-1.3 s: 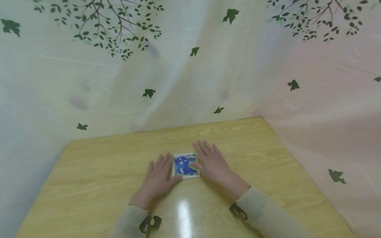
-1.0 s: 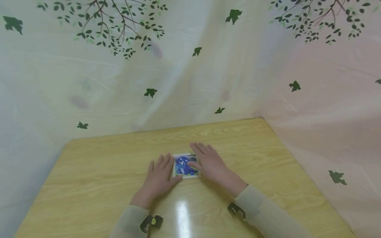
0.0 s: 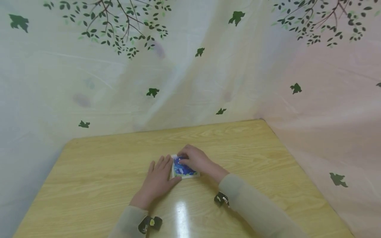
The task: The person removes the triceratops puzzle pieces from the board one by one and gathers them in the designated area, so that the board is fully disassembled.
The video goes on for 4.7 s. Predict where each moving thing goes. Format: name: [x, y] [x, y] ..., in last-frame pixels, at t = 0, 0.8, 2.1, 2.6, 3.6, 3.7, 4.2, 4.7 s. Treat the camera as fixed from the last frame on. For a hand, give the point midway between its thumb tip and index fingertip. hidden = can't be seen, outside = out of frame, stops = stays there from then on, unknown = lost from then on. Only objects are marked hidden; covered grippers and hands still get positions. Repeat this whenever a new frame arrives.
blue and white puzzle piece: [179, 160] [179, 160] [179, 159] [195, 145] [206, 146] stops
right hand: [179, 158] [179, 159] [180, 157] [197, 144] [206, 144] [206, 145] [206, 146] [207, 141]

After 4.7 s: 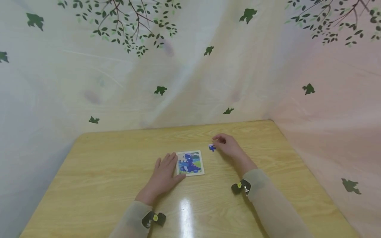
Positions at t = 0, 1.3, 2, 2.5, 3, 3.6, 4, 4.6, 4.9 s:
mostly dark blue puzzle piece: [189, 156] [188, 157] [188, 158] [188, 157] [187, 157] [188, 156] [200, 149] [217, 146] [219, 147]
right hand: [214, 141] [185, 155] [186, 158] [186, 159] [185, 159] [186, 154] [201, 146] [218, 144] [219, 145]

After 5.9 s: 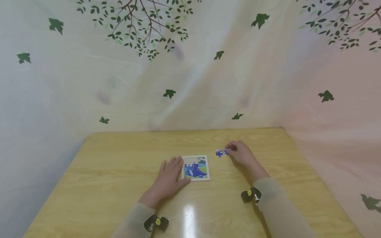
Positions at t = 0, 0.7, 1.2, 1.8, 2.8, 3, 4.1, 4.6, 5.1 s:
green and pale blue puzzle piece: [202, 161] [202, 161] [202, 161] [202, 161] [202, 161] [203, 161] [202, 161] [202, 160] [208, 151]
right hand: [226, 149] [227, 148] [221, 145] [200, 158] [199, 163] [199, 163] [200, 163] [199, 161] [207, 149]

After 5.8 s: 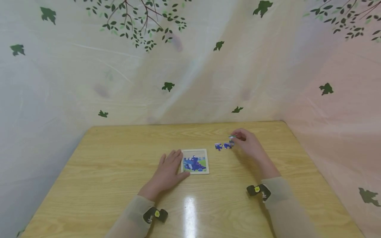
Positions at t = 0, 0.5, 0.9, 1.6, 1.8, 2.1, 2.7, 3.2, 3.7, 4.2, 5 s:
green and pale blue puzzle piece: [232, 139] [238, 144] stops
right hand: [232, 137] [239, 141] [238, 142] [238, 143] [237, 142] [238, 142] [238, 140] [226, 137] [201, 145] [188, 154] [190, 160]

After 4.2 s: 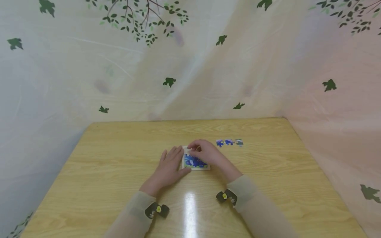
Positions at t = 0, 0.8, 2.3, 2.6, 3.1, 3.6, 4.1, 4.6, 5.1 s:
light blue puzzle piece: [189, 158] [189, 158] [190, 152] [197, 148] [213, 146] [221, 150] stops
right hand: [190, 151] [191, 156] [193, 150] [200, 145] [216, 143] [223, 147] [223, 149] stops

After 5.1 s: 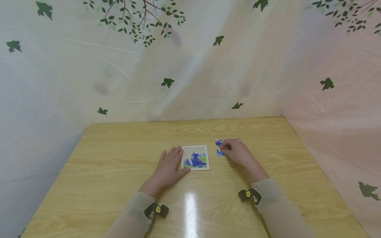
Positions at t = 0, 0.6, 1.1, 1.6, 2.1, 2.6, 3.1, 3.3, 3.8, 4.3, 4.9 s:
dark blue puzzle piece with white spot: [195, 157] [195, 157] [195, 157] [195, 157] [196, 157] [196, 158] [196, 157] [196, 157] [196, 157] [194, 157] [209, 148]
right hand: [222, 150] [219, 145] [205, 145] [195, 153] [195, 156] [195, 157] [195, 156] [195, 156] [196, 153] [195, 153] [211, 143]

